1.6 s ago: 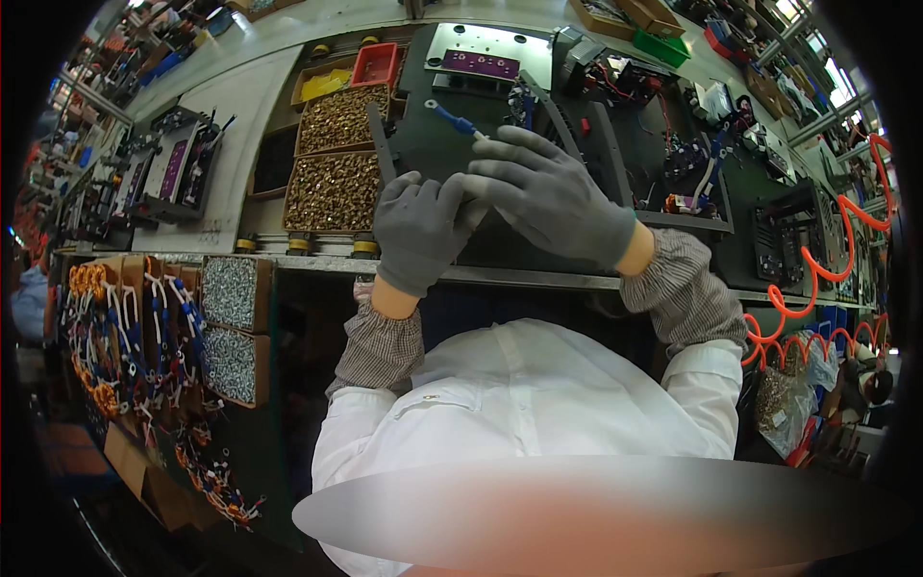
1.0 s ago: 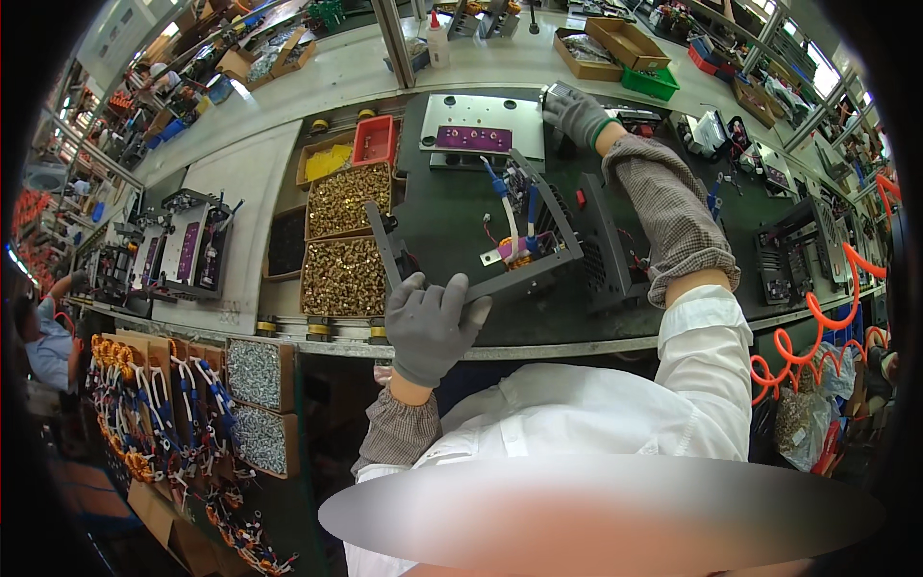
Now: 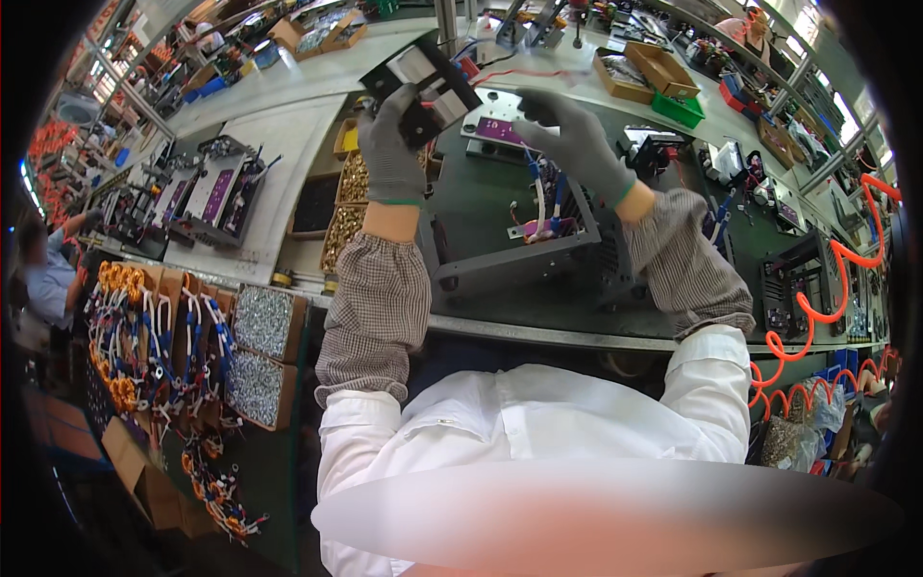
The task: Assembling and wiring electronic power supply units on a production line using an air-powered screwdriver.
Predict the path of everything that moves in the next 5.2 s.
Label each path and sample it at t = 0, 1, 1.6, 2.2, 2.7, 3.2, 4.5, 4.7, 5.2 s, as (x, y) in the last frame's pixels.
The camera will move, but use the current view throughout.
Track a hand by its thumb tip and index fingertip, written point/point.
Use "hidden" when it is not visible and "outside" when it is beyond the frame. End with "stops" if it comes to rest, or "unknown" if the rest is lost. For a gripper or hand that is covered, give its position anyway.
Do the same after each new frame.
dark gray metal power supply chassis: (516, 260) (511, 274) (524, 235) (523, 232) (458, 238) stops
dark gray metal power supply chassis: (620, 267) (620, 267) (620, 267) (620, 267) (620, 267) (620, 267) (620, 267) (620, 267) (710, 268)
purple circuit board module with heatsinks: (421, 89) (507, 245) (505, 216) (506, 211) (466, 219) stops
purple circuit board module with heatsinks: (653, 150) (653, 150) (644, 147) (647, 134) (623, 155) (612, 197) (618, 110) (666, 117) (676, 231)
left hand: (409, 93)/(410, 87) (498, 260)/(492, 236) (498, 255)/(482, 211) (498, 253)/(479, 208) (580, 201)/(535, 147) (518, 183)/(545, 156) (573, 109)/(574, 97) (636, 118)/(621, 104) (656, 260)/(645, 220)
right hand: (520, 122)/(524, 100) (542, 269)/(536, 231) (669, 154)/(643, 140) (639, 108)/(652, 110) (698, 11)/(678, 65) (717, 102)/(691, 96) (642, 191)/(644, 189) (637, 248)/(640, 242) (695, 260)/(694, 259)

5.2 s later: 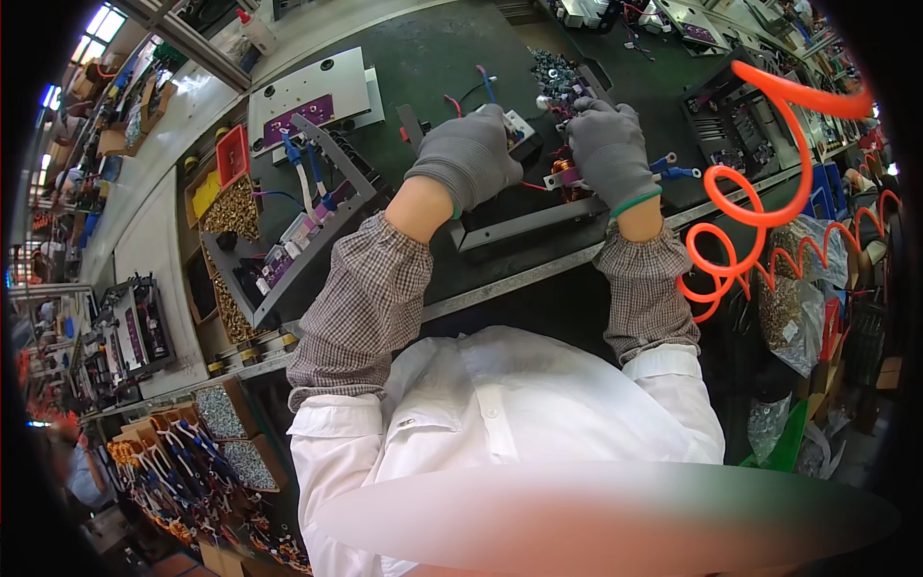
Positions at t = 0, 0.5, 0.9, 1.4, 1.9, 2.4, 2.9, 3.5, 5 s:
dark gray metal power supply chassis: (310, 252) (310, 252) (320, 246) (316, 235) (318, 236) (318, 236) (318, 236) (318, 236) (334, 204)
dark gray metal power supply chassis: (534, 221) (532, 242) (513, 233) (498, 175) stops
purple circuit board module with heatsinks: (288, 248) (288, 248) (300, 234) (287, 228) (283, 233) (283, 233) (283, 233) (283, 233) (311, 190)
purple circuit board module with heatsinks: (512, 137) (526, 205) (485, 208) (444, 185) stops
pneumatic screwdriver with orange coiled hose: hidden hidden hidden hidden hidden (574, 331) (468, 334) (433, 351) (415, 312)
handful of small silver screws: hidden hidden hidden hidden hidden (216, 425) (315, 343) (342, 320) hidden
left hand: (516, 174)/(486, 128) (529, 218)/(513, 188) (318, 275)/(276, 246) (298, 281)/(253, 275) (222, 406)/(215, 402) (199, 432)/(197, 422) (287, 329)/(293, 310) (312, 289)/(341, 292) (279, 206)/(291, 200)
right hand: (583, 140)/(582, 138) (550, 112)/(552, 96) (551, 205)/(543, 171) (562, 304)/(551, 296) (643, 270)/(643, 259) (612, 356)/(572, 308) (487, 364)/(458, 311) (472, 391)/(424, 326) (430, 351)/(408, 275)

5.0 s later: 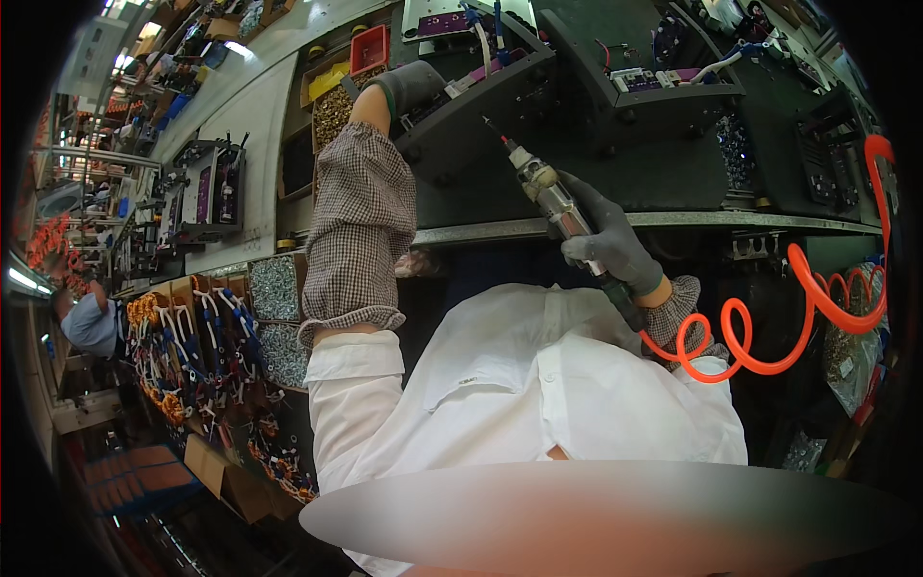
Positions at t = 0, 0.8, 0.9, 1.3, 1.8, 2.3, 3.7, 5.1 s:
purple circuit board module with heatsinks: (461, 85) (428, 98) stops
pneumatic screwdriver with orange coiled hose: (558, 209) (548, 250) (548, 250) (560, 223) (548, 218) (541, 255) (516, 265) (479, 226)
handful of small silver screws: hidden (441, 179) (443, 183) (475, 221) (451, 237) (453, 218) (435, 217) (405, 226)
left hand: (421, 93)/(433, 93) (442, 136)/(463, 153) (444, 141)/(465, 157) (466, 184)/(485, 187) (437, 212)/(448, 207) (438, 195)/(453, 195) (418, 198)/(430, 181) (385, 209)/(398, 190)
right hand: (570, 248)/(554, 177) (579, 299)/(539, 209) (578, 303)/(538, 216) (560, 261)/(561, 193) (549, 250)/(548, 188) (559, 291)/(536, 226) (528, 300)/(506, 231) (485, 264)/(481, 193)

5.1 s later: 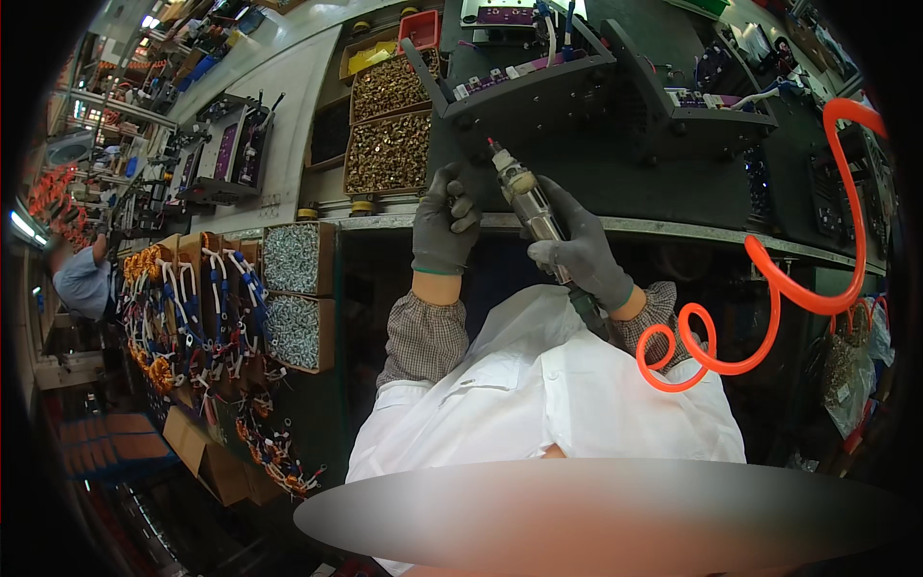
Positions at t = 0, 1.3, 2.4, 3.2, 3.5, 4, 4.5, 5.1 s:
pneumatic screwdriver with orange coiled hose: (534, 212) (740, 248) (695, 270) (711, 240) (708, 237) (713, 232) (703, 227) (704, 222)
handful of small silver screws: (453, 203) (643, 192) (634, 192) (643, 215) (625, 211) (615, 205) (610, 180) (602, 148)
left hand: (435, 183)/(451, 166) (648, 171)/(668, 176) (629, 151)/(651, 178) (650, 186)/(663, 196) (631, 181)/(645, 188) (616, 178)/(629, 180) (686, 77)/(677, 72) (659, 41)/(652, 41)
right hand: (539, 249)/(536, 181) (742, 280)/(737, 220) (711, 314)/(685, 244) (710, 266)/(712, 217) (708, 262)/(707, 216) (717, 251)/(711, 211) (701, 254)/(707, 206) (707, 248)/(704, 203)

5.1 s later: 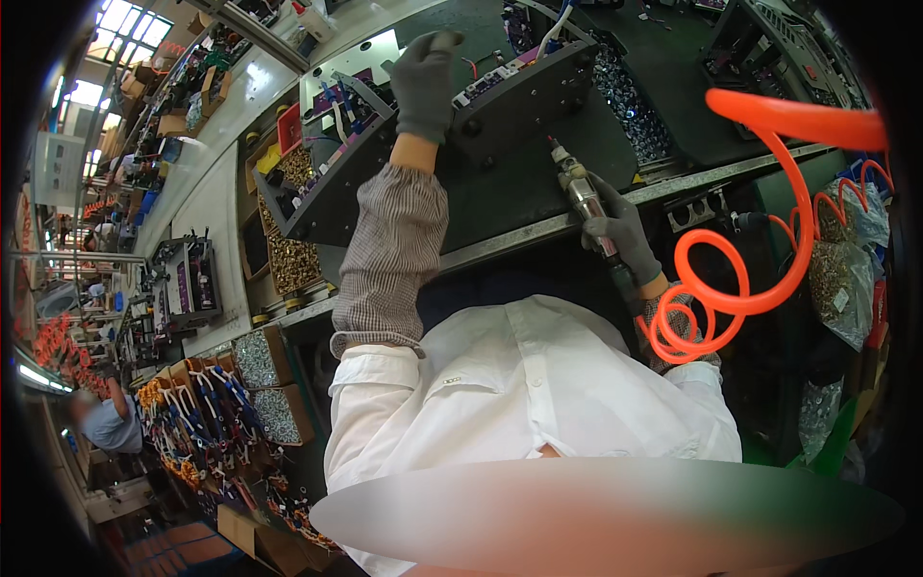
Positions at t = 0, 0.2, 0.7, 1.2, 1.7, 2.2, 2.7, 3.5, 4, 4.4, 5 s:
purple circuit board module with heatsinks: (490, 81) (492, 82) (492, 82) (492, 82) (492, 82) (504, 71) (506, 66) (504, 67) (502, 67) (487, 79) (487, 79)
pneumatic screwdriver with orange coiled hose: (586, 201) (580, 223) (570, 257) (615, 193) (606, 196) (590, 196) (591, 197) (562, 214) (557, 209) (566, 221) (549, 245)
handful of small silver screws: (440, 185) (431, 176) (471, 203) hidden hidden hidden hidden hidden hidden (443, 172) (456, 204)
left hand: (447, 51)/(449, 52) (405, 137)/(424, 134) (469, 170)/(488, 175) (595, 241)/(604, 240) (559, 187)/(551, 200) (499, 70)/(467, 81) (500, 72)/(464, 84) (494, 63)/(455, 87) (495, 64)/(456, 86) (419, 146)/(433, 139) (437, 176)/(460, 167)
right hand: (591, 229)/(585, 178) (600, 259)/(573, 200) (592, 296)/(559, 228) (636, 221)/(618, 208) (621, 231)/(601, 169) (600, 229)/(587, 172) (604, 229)/(590, 170) (576, 253)/(554, 177) (571, 247)/(548, 177) (593, 258)/(550, 194) (587, 287)/(538, 224)

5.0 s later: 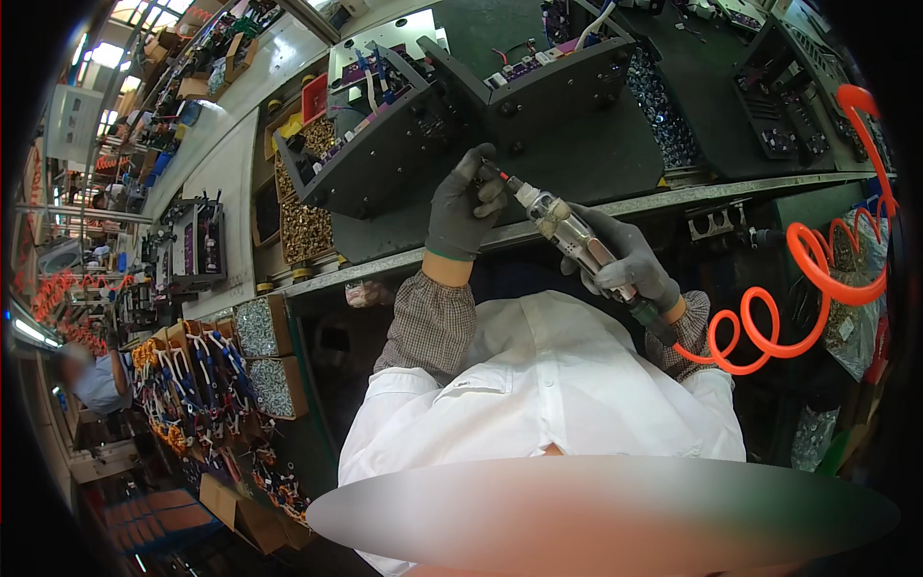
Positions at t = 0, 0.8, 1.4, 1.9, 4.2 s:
pneumatic screwdriver with orange coiled hose: (573, 235) (586, 208) (582, 235) (589, 241) (647, 141)
handful of small silver screws: (480, 185) (499, 207) (495, 194) (509, 181) hidden
left hand: (464, 154)/(488, 148) (493, 187)/(513, 176) (484, 163)/(502, 168) (508, 154)/(520, 168) (221, 338)/(218, 316)
right hand: (608, 280)/(562, 213) (597, 245)/(586, 183) (610, 265)/(571, 207) (609, 280)/(584, 210) (638, 166)/(641, 129)

